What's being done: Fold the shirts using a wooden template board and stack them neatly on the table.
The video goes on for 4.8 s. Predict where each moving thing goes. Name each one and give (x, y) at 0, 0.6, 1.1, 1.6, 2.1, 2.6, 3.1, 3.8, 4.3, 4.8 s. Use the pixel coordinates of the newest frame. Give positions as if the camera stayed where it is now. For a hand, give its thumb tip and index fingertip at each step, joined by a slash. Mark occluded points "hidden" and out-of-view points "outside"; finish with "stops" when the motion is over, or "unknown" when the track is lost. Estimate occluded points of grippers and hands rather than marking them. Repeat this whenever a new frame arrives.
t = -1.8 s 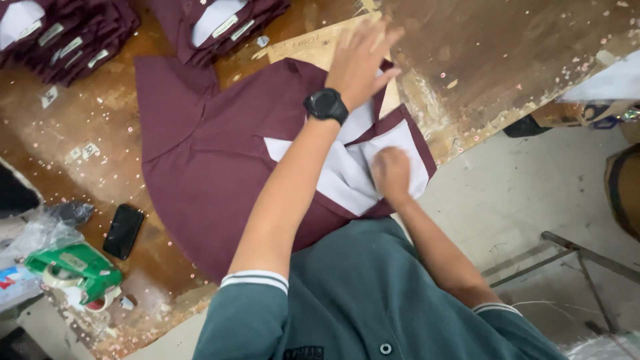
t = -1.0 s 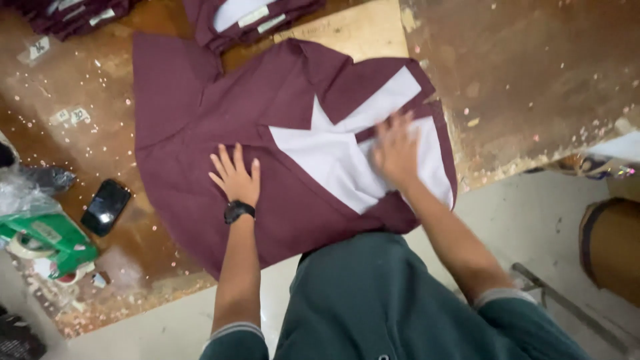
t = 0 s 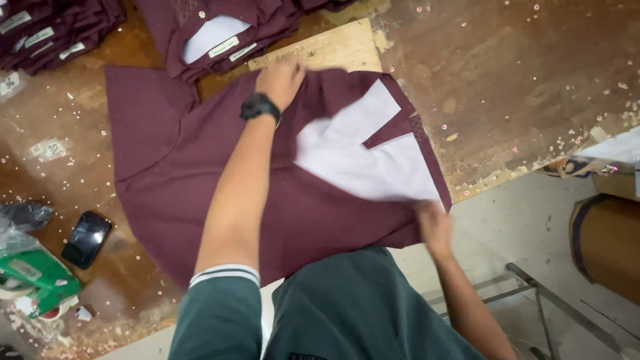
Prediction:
maroon short-sleeved shirt: (275, 175) (275, 164) (276, 164) (272, 178) (272, 178) (272, 178) (272, 178) (284, 222) (267, 176) (268, 163)
wooden template board: (330, 55) (330, 55) (330, 55) (519, 26) (429, 83) (205, 224) (196, 226) (157, 255) stops
left hand: (304, 71)/(301, 69) (282, 145)/(269, 132) (284, 149)/(272, 132) (213, 223)/(199, 216) (182, 285)/(169, 277) (164, 304)/(148, 297) (157, 310)/(140, 308) (211, 354)/outside (191, 271)/(175, 262) (229, 234)/(222, 219)
right hand: (414, 210)/(415, 205) (407, 74)/(409, 73) (381, 75)/(407, 58) (600, 87)/(604, 95) (479, 131)/(486, 124) (231, 231)/(236, 217) (429, 228)/(442, 232) (427, 250)/(428, 237) (336, 232)/(343, 215) (378, 156)/(394, 143)

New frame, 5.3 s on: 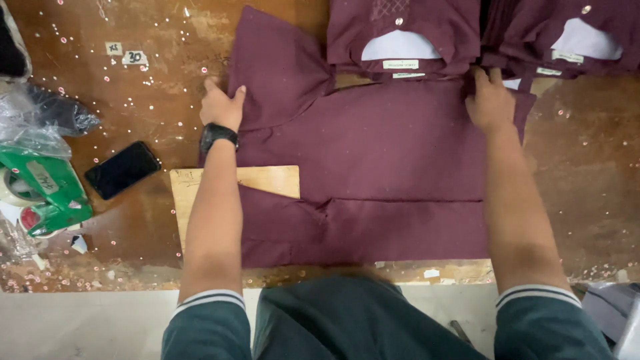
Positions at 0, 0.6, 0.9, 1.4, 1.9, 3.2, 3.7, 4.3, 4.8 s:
maroon short-sleeved shirt: (360, 165) (346, 228) (353, 227) (361, 220) (337, 197) (276, 221) (248, 225) (247, 229) (262, 222)
wooden template board: (250, 182) (250, 182) (250, 182) (250, 182) (250, 182) (250, 182) (204, 189) (325, 253) (325, 247)
left hand: (241, 87)/(219, 84) (213, 258)/(214, 256) (298, 245)/(296, 221) (337, 261)/(333, 244) (497, 266)/(514, 255) (309, 278)/(312, 261) (210, 284)/(212, 281) (248, 329)/(243, 329) (264, 296)/(257, 291)
right hand: (474, 98)/(474, 71) (481, 273)/(490, 257) (404, 253)/(412, 238) (470, 221)/(481, 204) (493, 171)/(504, 161) (282, 264)/(287, 255) (213, 212)/(214, 186) (277, 219)/(266, 202) (315, 220)/(311, 205)

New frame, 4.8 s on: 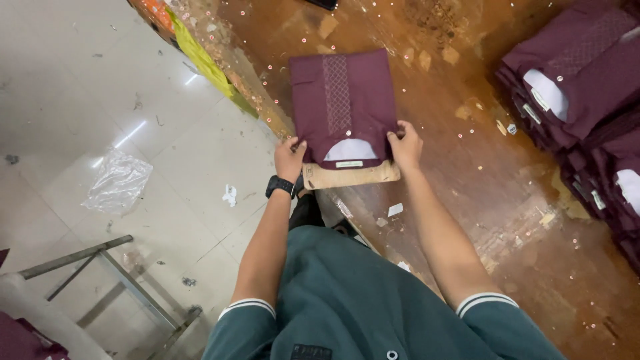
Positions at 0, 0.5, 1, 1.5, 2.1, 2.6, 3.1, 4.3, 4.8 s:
maroon short-sleeved shirt: (343, 108) (345, 99) (350, 96) (351, 97) (359, 128) (550, 242) (578, 68) hidden hidden
wooden template board: (350, 176) (346, 168) (362, 176) (481, 198) (536, 171) stops
left hand: (305, 142)/(297, 138) (294, 131)/(290, 128) (306, 91)/(297, 95) (305, 115)/(297, 116) (315, 133)/(310, 130) (579, 204)/(565, 199) (516, 104)/(518, 76) (135, 346)/(105, 347) outside
right hand: (390, 134)/(397, 123) (396, 147)/(411, 134) (368, 198)/(365, 202) (460, 240)/(463, 241) (379, 151)/(381, 144) (606, 268)/(604, 266) (613, 135)/(633, 128) (251, 250)/(251, 244) (37, 316)/(53, 299)

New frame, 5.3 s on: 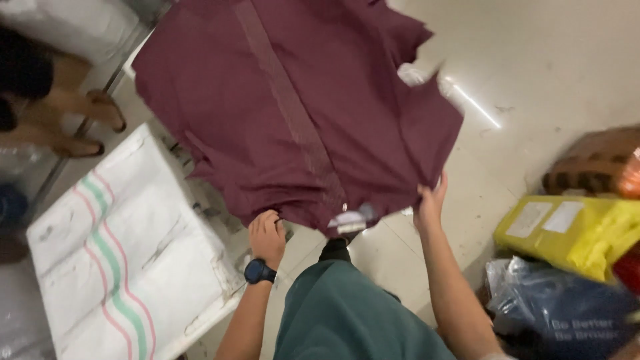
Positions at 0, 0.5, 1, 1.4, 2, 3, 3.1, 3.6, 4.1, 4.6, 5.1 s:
maroon short-sleeved shirt: (295, 115) (500, 293) outside outside outside outside outside outside outside outside outside
left hand: (279, 220)/(276, 218) (448, 267)/(451, 268) outside outside outside outside outside outside outside stops
right hand: (417, 184)/(444, 170) outside outside outside outside outside outside outside outside outside outside

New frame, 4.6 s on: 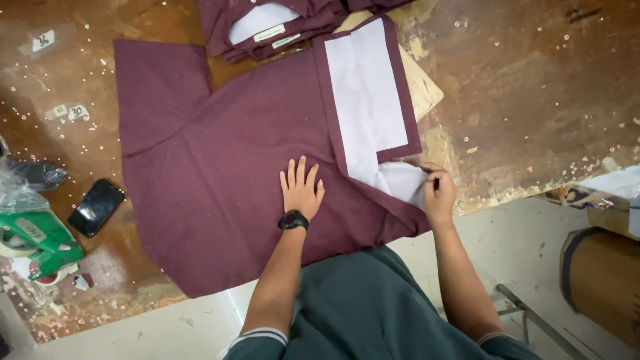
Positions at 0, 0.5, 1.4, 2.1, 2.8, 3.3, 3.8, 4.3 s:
wooden template board: (420, 88) (420, 88) (420, 88) (420, 88) (427, 84) (320, 152) (220, 217) (194, 229)
maroon short-sleeved shirt: (270, 170) (272, 167) (270, 167) (277, 157) (279, 166) (281, 176) stops
left hand: (320, 181)/(316, 165) (320, 182)/(317, 165) (309, 181)/(310, 164) (313, 178)/(311, 161) (354, 174)/(353, 154) (206, 257)/(195, 248) (124, 308)/(134, 287) (129, 279)/(117, 268)
right hand: (430, 176)/(430, 179) (408, 161)/(418, 153) (316, 204)/(316, 182) (402, 185)/(413, 167) (436, 98)/(442, 99) (557, 49)/(538, 45) (266, 160)/(263, 157) (252, 261)/(251, 251)

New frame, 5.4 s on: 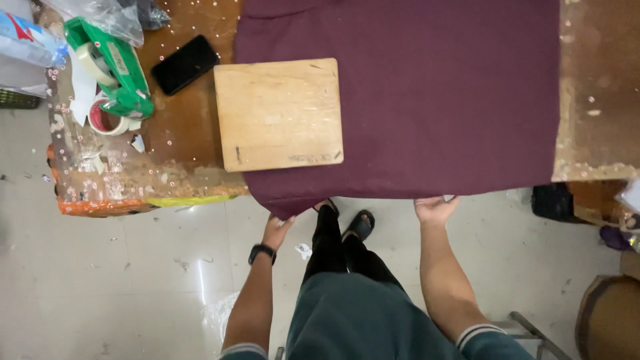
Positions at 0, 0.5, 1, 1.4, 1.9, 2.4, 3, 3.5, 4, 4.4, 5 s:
maroon short-sleeved shirt: (400, 95) (408, 75) (402, 60) (390, 65) (395, 67) (389, 100) (385, 99) (392, 101) (385, 104) (378, 105) (364, 107)
left hand: (295, 216)/(289, 207) (264, 122)/(246, 112) (355, 137)/(358, 117) (364, 108)/(356, 94) outside (271, 119)/(259, 128) (359, 86)/(354, 67) (359, 89)/(355, 78) (548, 137)/(547, 111) (553, 145)/(561, 111) (558, 134)/(564, 109)
right hand: (462, 188)/(441, 172) (575, 127)/(598, 145) (388, 148)/(394, 126) (575, 66)/(599, 60) outside (554, 91)/(555, 82) (427, 122)/(432, 98) (479, 96)/(486, 74) (594, 87)/(600, 73) (563, 46)/(576, 19) (538, 52)/(538, 42)

